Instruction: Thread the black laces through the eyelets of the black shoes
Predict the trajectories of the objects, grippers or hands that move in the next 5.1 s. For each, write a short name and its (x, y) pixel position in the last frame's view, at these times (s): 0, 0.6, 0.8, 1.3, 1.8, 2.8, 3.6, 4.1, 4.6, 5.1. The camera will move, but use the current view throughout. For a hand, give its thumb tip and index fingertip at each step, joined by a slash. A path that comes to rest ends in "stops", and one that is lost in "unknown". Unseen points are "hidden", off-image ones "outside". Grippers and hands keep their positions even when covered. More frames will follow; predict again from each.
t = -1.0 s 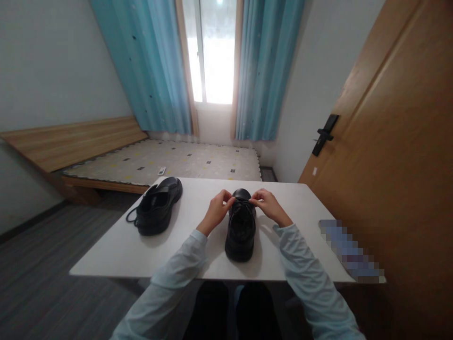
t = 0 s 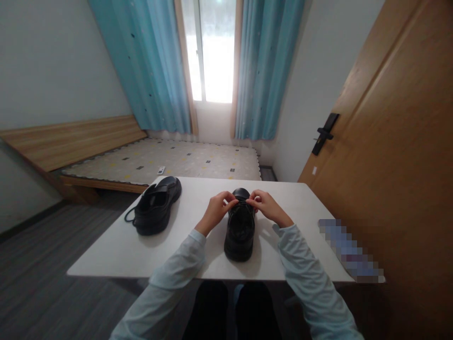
left hand: (237, 200)/(235, 202) (235, 200)/(231, 203) (234, 202)/(236, 198) (231, 202)/(232, 203) (228, 205)/(228, 207) (229, 204)/(231, 204) (241, 206)/(238, 205) (232, 203)/(231, 204) (230, 206)/(228, 210) (234, 207)/(231, 207)
right hand: (245, 200)/(251, 203) (248, 202)/(253, 204) (248, 203)/(254, 205) (250, 204)/(251, 205) (255, 208)/(256, 208) (253, 205)/(256, 205) (245, 203)/(248, 206) (249, 204)/(254, 207) (253, 209)/(257, 211) (252, 211)/(257, 213)

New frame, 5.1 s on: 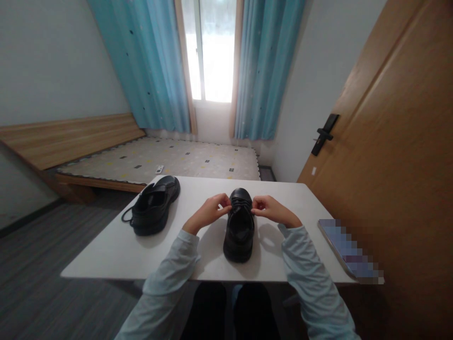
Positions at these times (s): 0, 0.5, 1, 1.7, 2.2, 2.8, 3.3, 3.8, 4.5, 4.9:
black shoelace: (241, 206) (241, 204) (240, 206) (240, 208) (240, 206) (247, 207) (248, 206) (248, 207) (249, 207) (251, 203)
left hand: (233, 207)/(230, 208) (238, 204)/(236, 205) (230, 204)/(228, 208) (224, 209)/(222, 213) (231, 201)/(228, 203) (244, 220)/(243, 220) (244, 215)/(241, 218) (244, 214)/(241, 217) (242, 209)/(247, 214) (245, 199)/(248, 203)
right hand: (251, 212)/(256, 213) (245, 203)/(251, 209) (251, 208)/(257, 212) (254, 214)/(258, 218) (250, 200)/(256, 206) (250, 219)/(246, 201) (251, 218)/(245, 202) (249, 220)/(244, 202) (245, 226)/(238, 201) (245, 222)/(239, 199)

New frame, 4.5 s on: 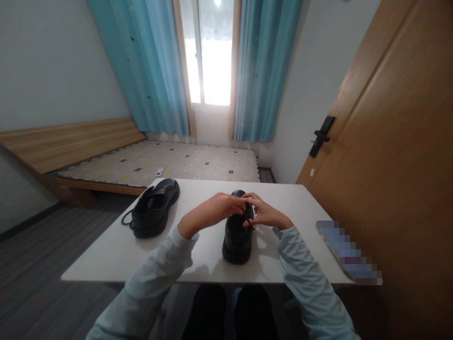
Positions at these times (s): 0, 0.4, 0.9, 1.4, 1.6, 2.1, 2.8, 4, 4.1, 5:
black shoelace: (247, 209) (248, 205) (242, 203) (238, 196) (236, 196) (243, 198) (243, 202) (241, 203) stops
left hand: (240, 211)/(245, 215) (242, 201)/(246, 205) (234, 197)/(235, 200) (240, 190)/(234, 180) (236, 188)/(225, 175) (243, 194)/(241, 193) (242, 211)/(239, 203) (239, 205)/(234, 207) (237, 201)/(232, 206) (229, 189)/(223, 196)
right hand: (243, 228)/(236, 203) (243, 224)/(237, 201) (243, 223)/(237, 201) (240, 204)/(239, 208) (240, 199)/(236, 203) (236, 202)/(238, 209) (240, 200)/(242, 200) (245, 200)/(242, 201) (246, 199)/(243, 202) (254, 194)/(254, 204)

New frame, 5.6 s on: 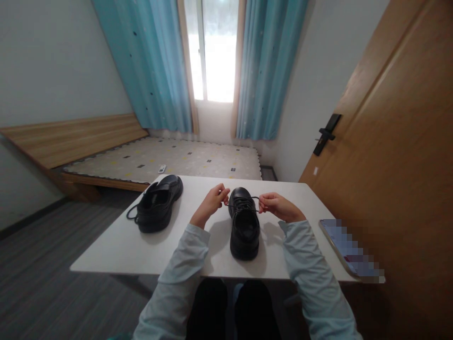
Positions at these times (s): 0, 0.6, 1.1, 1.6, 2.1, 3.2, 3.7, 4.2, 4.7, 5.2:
left hand: (231, 190)/(225, 195) (240, 200)/(232, 201) (240, 206)/(240, 205) (239, 206)/(239, 206) (234, 205)/(239, 205) (244, 203)/(244, 201) (245, 204)/(245, 203) (245, 207)/(245, 206) (243, 208)/(244, 208) (238, 207)/(237, 209)
right hand: (257, 200)/(263, 208) (256, 194)/(253, 189) (254, 212)/(256, 212) (260, 222)/(260, 223) (253, 205)/(250, 208) (252, 205)/(246, 199) (250, 207)/(244, 200) (249, 206)/(245, 203) (249, 207)/(249, 206) (251, 206)/(255, 208)

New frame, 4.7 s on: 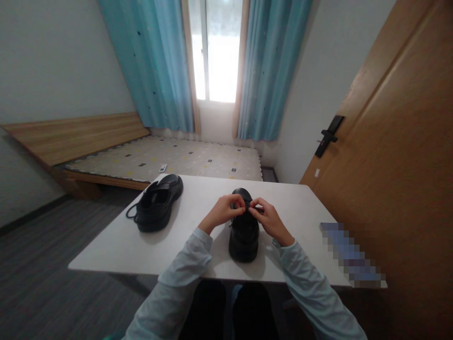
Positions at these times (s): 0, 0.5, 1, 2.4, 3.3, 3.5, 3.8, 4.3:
black leather shoe: (243, 226) (244, 226) (244, 226) (243, 226) (242, 225) (243, 225) (248, 216) (269, 198)
black shoelace: (246, 207) (245, 205) (244, 206) (242, 204) (288, 178) stops
left hand: (244, 210)/(244, 210) (238, 208)/(237, 210) (236, 209)/(234, 212) (230, 200)/(234, 197) stops
right hand: (249, 209)/(250, 208) (252, 207)/(256, 210) (252, 211)/(258, 212) (265, 201)/(265, 201) (244, 251)/(238, 235) (243, 247)/(237, 234) (249, 230)/(242, 225) (279, 207)/(273, 200)

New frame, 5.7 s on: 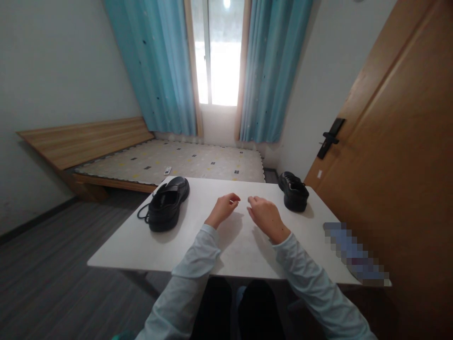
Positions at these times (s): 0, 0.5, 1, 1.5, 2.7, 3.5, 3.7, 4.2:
black leather shoe: (168, 204) (168, 204) (169, 199) (169, 200) (244, 218) (246, 218) (247, 222) (246, 223)
left hand: (237, 202)/(240, 201) (220, 195)/(221, 193) (180, 208)/(180, 197) (170, 206)/(174, 197) (253, 232)/(257, 226) (264, 239)/(267, 230) (250, 227)/(254, 219) (181, 221)/(177, 215)
right hand: (250, 207)/(250, 205) (239, 221)/(238, 223) (240, 221)/(238, 223) (241, 222)/(239, 223) (252, 208)/(253, 194) (258, 210)/(256, 205) stops

